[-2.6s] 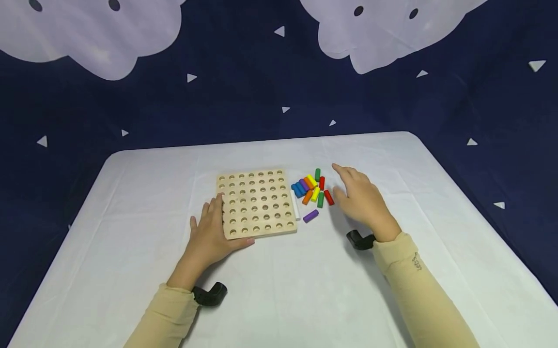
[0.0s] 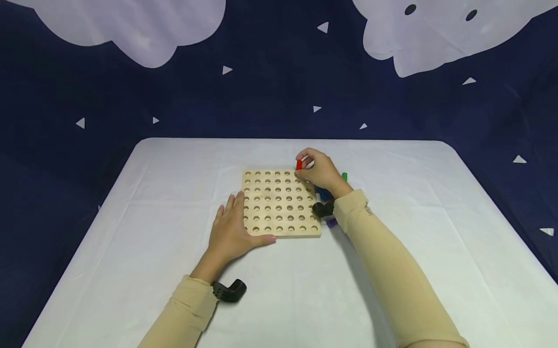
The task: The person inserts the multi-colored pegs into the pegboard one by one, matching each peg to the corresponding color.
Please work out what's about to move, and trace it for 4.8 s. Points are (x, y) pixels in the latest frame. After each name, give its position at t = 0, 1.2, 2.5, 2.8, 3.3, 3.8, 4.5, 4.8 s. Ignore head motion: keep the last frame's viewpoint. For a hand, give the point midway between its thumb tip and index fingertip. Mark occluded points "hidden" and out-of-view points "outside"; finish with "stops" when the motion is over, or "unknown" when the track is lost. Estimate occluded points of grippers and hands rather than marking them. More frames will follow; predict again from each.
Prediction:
red peg: hidden (356, 204) (354, 180) (342, 171) (317, 165) (308, 165) stops
right hand: (297, 166) (350, 170) (352, 181) (340, 172) (316, 167) (307, 167) (323, 162) (345, 176)

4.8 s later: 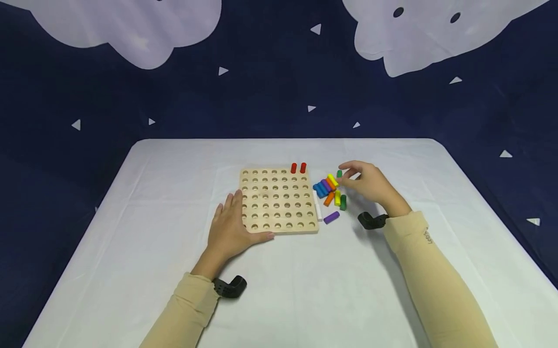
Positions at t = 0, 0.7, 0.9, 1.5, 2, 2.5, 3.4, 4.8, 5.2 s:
green peg: (344, 202) (343, 200) (342, 199) (340, 185) (310, 171) (296, 172) (296, 171) (295, 176) (295, 176)
right hand: (339, 174) (344, 201) (343, 202) (339, 188) (309, 175) (295, 174) (296, 175) (321, 165) (342, 173)

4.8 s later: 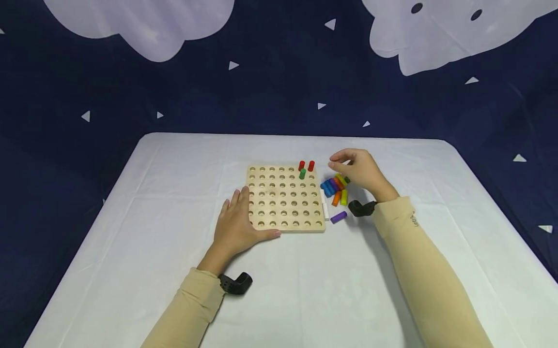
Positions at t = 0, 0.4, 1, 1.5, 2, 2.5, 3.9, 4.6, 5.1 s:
green peg: (347, 180) (347, 180) (352, 174) (341, 169) (315, 171) stops
yellow peg: (342, 179) (342, 179) (342, 179) (342, 179) hidden hidden (343, 179) (338, 172) (309, 175)
right hand: (330, 164) (351, 173) (349, 175) (339, 172) (313, 172) (312, 177) (343, 180) (337, 173) (308, 178)

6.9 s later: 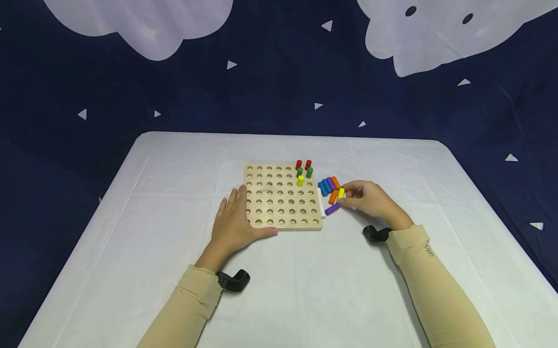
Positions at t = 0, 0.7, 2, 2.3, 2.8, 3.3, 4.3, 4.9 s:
yellow peg: (341, 194) (335, 182) (310, 180) stops
orange peg: (336, 183) (336, 183) (336, 183) (336, 183) (337, 181) (340, 180) (304, 185) (301, 188)
right hand: (341, 196) (334, 184) (327, 174) (339, 178) (337, 183) (338, 181) (303, 187) (299, 190)

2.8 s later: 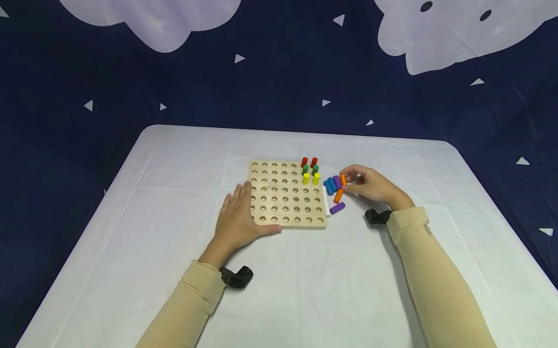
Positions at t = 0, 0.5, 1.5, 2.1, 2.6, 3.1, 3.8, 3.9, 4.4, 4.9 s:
orange peg: (344, 180) (346, 179) (309, 183) (306, 186) stops
orange peg: (338, 195) (338, 195) (338, 195) (338, 195) (338, 195) (339, 194) (338, 185) (335, 184) (320, 184) (318, 187)
right hand: (343, 182) (345, 181) (308, 185) (305, 188) (339, 185) (339, 197) (337, 188) (334, 186) (319, 185) (317, 189)

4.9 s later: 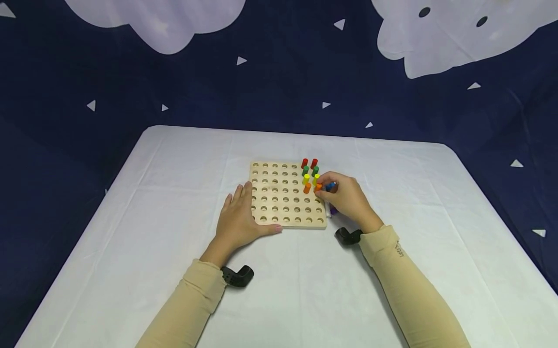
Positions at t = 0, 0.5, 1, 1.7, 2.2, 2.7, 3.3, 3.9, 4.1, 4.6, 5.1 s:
purple peg: (333, 211) (333, 211) (337, 209) (338, 198) (326, 193) (309, 195) stops
right hand: (317, 190) (335, 197) (338, 210) (336, 201) (324, 196) (307, 197) (307, 200) (338, 173) (345, 173) (340, 180) (342, 183)

